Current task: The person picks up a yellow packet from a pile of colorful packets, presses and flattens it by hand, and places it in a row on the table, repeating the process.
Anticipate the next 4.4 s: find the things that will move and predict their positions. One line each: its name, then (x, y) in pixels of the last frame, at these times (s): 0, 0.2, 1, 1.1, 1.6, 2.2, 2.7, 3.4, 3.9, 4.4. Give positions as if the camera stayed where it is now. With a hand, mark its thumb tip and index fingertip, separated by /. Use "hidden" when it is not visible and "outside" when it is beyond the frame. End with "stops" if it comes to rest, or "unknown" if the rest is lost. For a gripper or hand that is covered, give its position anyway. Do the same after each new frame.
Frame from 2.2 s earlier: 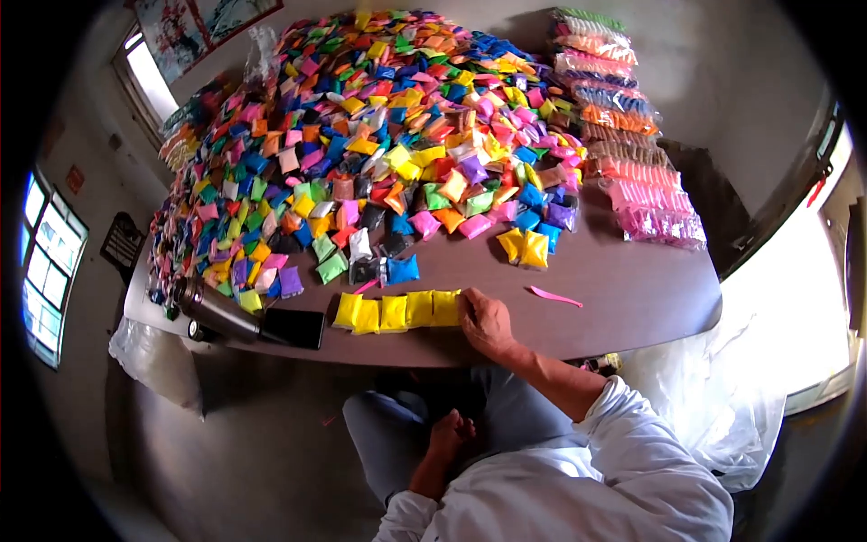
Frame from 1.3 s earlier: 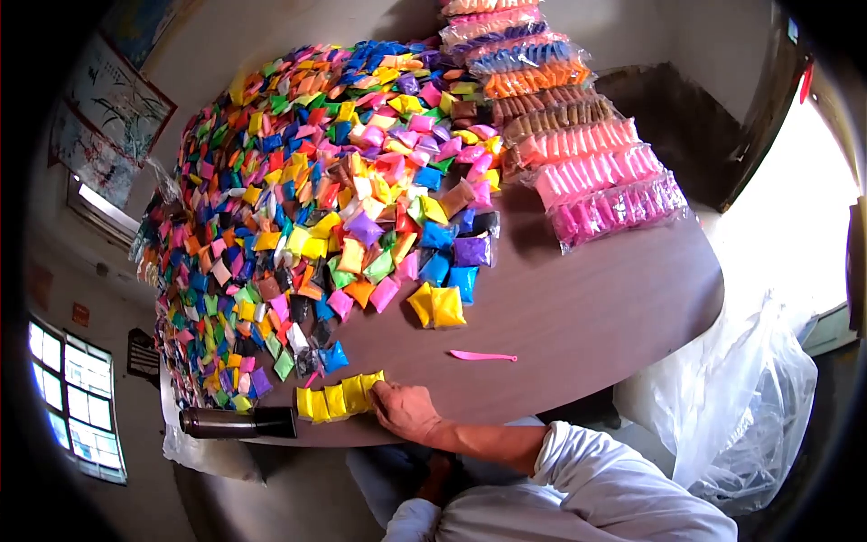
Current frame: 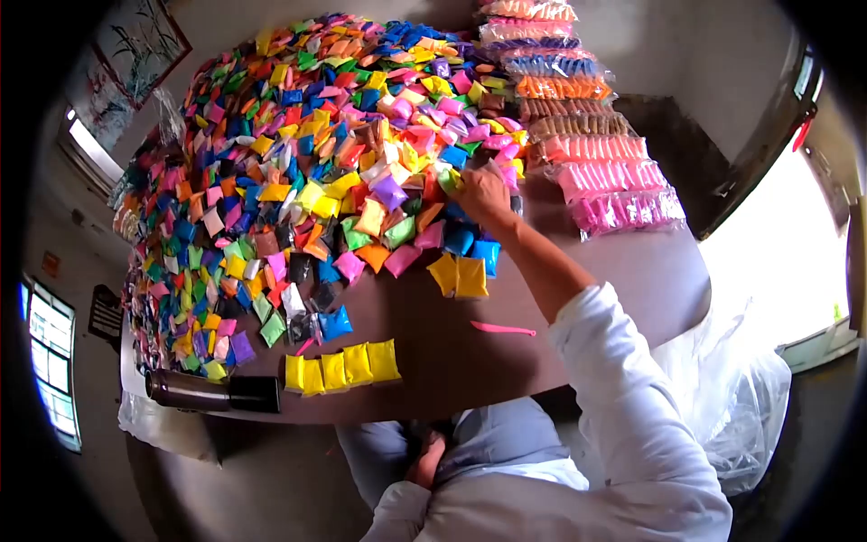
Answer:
yellow packet: (458, 180) (466, 179) (451, 414) (446, 413) (451, 417) (457, 424) (458, 424) (454, 423) stops
left hand: (441, 436)/(439, 436) (445, 426)/(442, 426) (436, 429)/(448, 429) (440, 429)/(449, 428) (450, 438)/(453, 432) (456, 447)/(455, 441) (455, 445)/(455, 440) (454, 444)/(454, 440) (454, 444)/(455, 441) (444, 444)/(451, 441)
right hand: (459, 186)/(468, 179) (475, 181)/(474, 182) (450, 431)/(449, 422) (447, 429)/(445, 420) (444, 433)/(445, 427) (445, 439)/(446, 435) (449, 434)/(446, 428) (449, 432)/(447, 425) (449, 438)/(448, 432) (454, 423)/(448, 423)

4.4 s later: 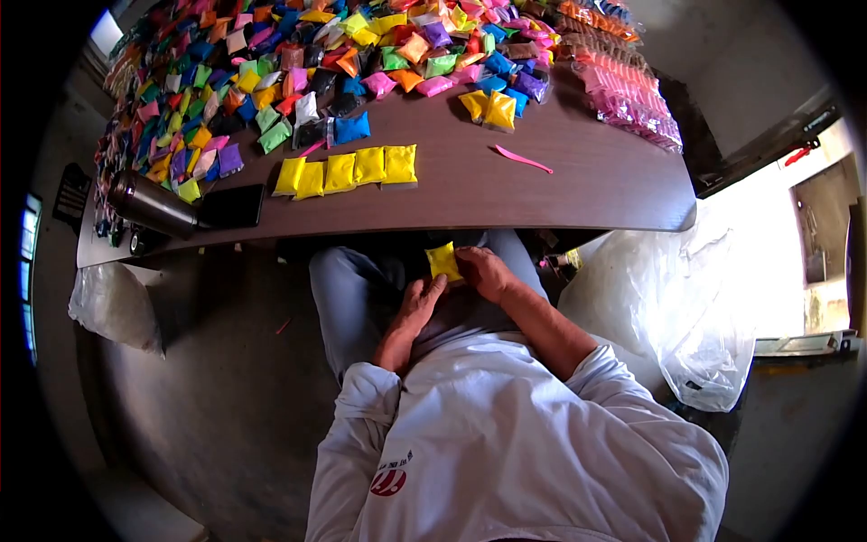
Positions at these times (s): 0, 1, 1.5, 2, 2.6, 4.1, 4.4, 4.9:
right hand: (456, 254)/(446, 258) (445, 262)/(442, 263) (445, 269)/(443, 269) (447, 273)/(442, 271) (455, 267)/(442, 267) (450, 266)/(448, 269) stops

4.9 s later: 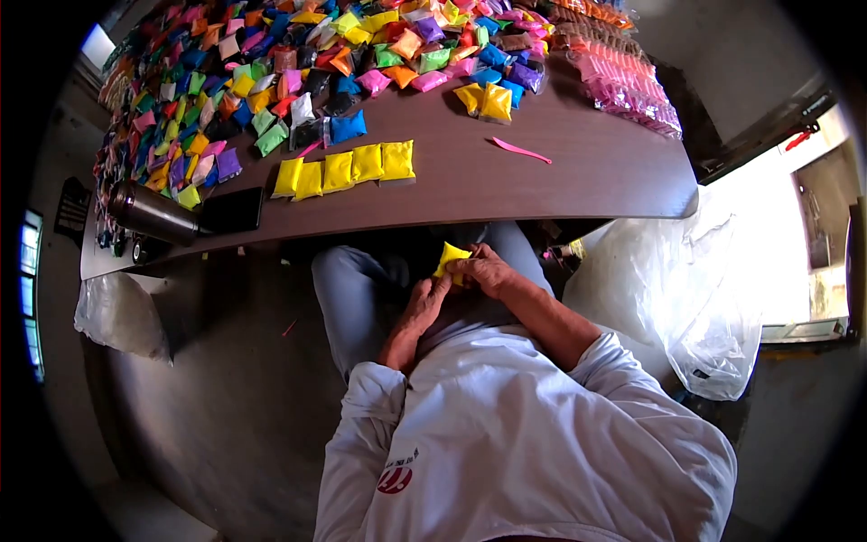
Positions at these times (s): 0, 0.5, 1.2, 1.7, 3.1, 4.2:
yellow packet: (452, 262) (452, 261) (442, 258) (453, 257) (431, 155) (432, 158)
right hand: (450, 264)/(456, 255) (450, 263)/(448, 264) (441, 255)/(453, 254) (453, 263)/(451, 256) (434, 157)/(437, 129) (417, 103)/(418, 97)

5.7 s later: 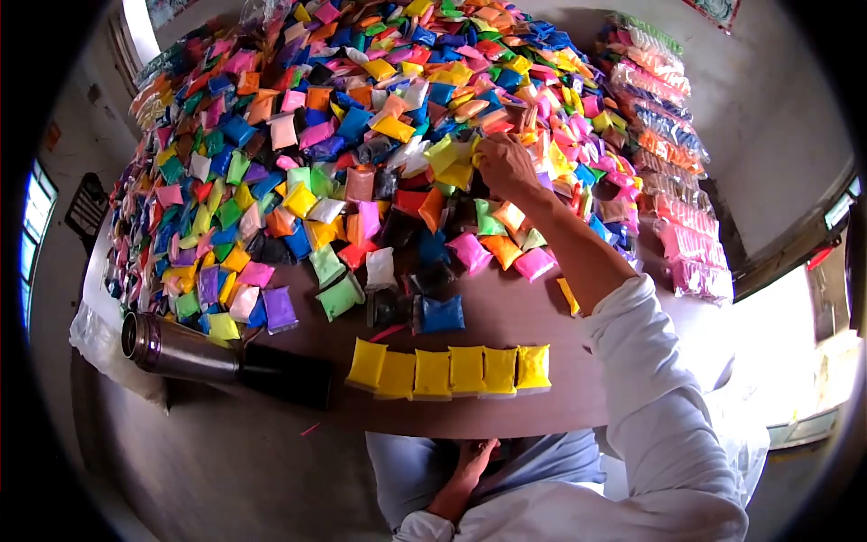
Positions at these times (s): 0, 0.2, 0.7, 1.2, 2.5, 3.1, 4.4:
yellow packet: (480, 149) (466, 163) (462, 165) (555, 167) (669, 304) (587, 312) (505, 435)
yellow packet: (442, 154) (442, 154) (448, 163) (536, 184) (588, 288) stops
yellow packet: (457, 173) (452, 175) (456, 172) (556, 158) (649, 295) (643, 309) (643, 309)
right hand: (484, 157)/(480, 150) (469, 172)/(466, 161) (461, 186)/(464, 176) (563, 177)/(557, 172) (670, 314)/(674, 301) (606, 316)/(600, 300) (517, 438)/(508, 420)

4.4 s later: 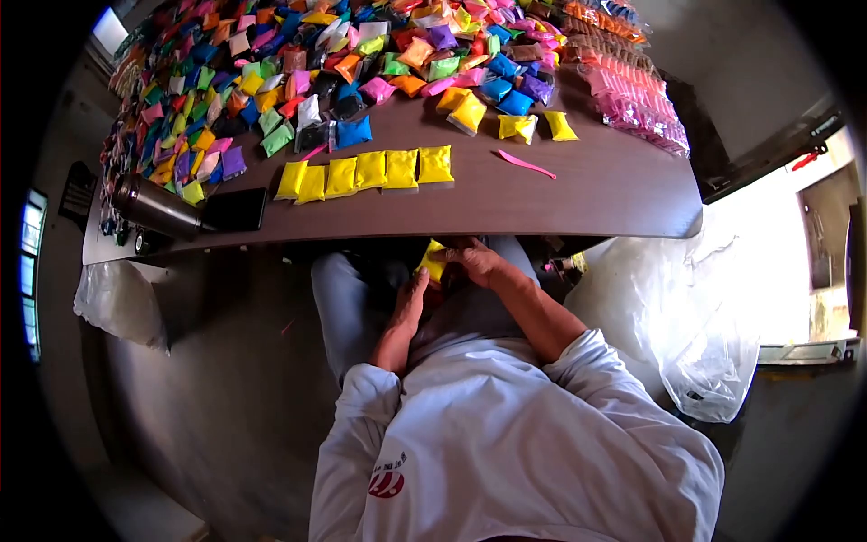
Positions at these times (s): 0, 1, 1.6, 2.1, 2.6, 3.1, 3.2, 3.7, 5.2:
left hand: (423, 270)/(436, 283) (440, 279)/(439, 286) stops
right hand: (438, 255)/(433, 243) (437, 262)/(434, 260) (439, 259)/(436, 258) (438, 259)/(436, 258) (440, 262)/(434, 261) (447, 267)/(434, 259) (446, 268)/(433, 260) (436, 264)/(435, 268) (437, 263)/(439, 265)

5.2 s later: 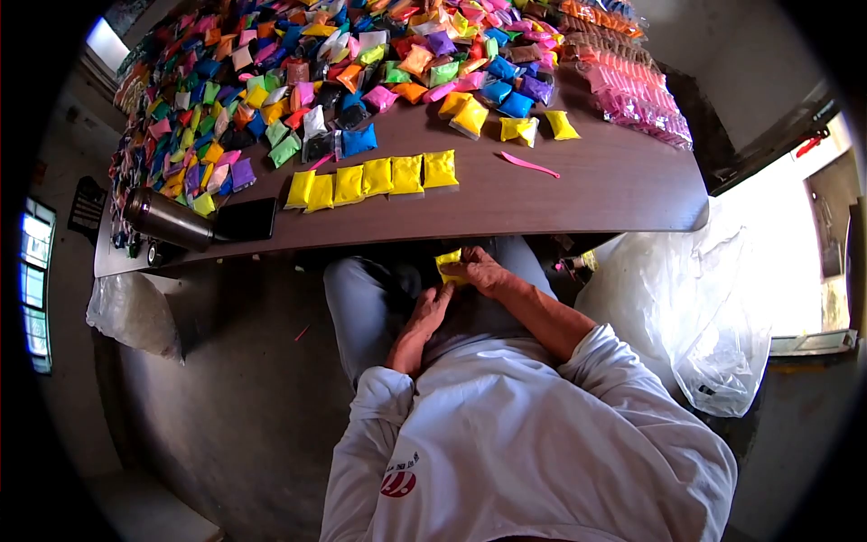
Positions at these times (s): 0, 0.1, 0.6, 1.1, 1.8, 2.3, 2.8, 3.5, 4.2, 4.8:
yellow packet: (450, 266) (450, 265) (442, 262) (446, 265) (442, 263) (492, 208) (476, 170) (467, 163) stops
yellow packet: (519, 130) (519, 130) (519, 130) (519, 130) (519, 130) (519, 130) (519, 130) (519, 130) (515, 129) (524, 196)
right hand: (445, 265)/(448, 268) (445, 267)/(446, 269) (446, 260)/(441, 261) (447, 258)/(445, 262) (446, 270)/(446, 266) (496, 215)/(499, 198) (487, 166)/(493, 155) (484, 153)/(486, 146) (522, 112)/(540, 113) (532, 197)/(519, 192)

